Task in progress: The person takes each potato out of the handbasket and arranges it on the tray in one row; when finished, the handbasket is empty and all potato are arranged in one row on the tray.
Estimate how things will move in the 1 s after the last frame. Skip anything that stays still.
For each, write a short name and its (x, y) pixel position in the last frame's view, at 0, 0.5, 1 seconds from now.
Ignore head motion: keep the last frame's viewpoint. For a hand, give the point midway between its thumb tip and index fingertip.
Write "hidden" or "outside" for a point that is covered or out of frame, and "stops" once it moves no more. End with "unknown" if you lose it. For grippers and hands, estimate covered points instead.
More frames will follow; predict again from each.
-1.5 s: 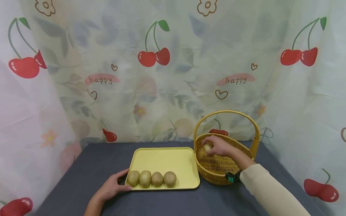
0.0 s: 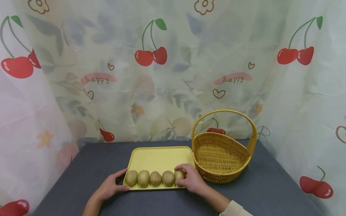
right hand: (176, 174) (175, 174) (185, 181)

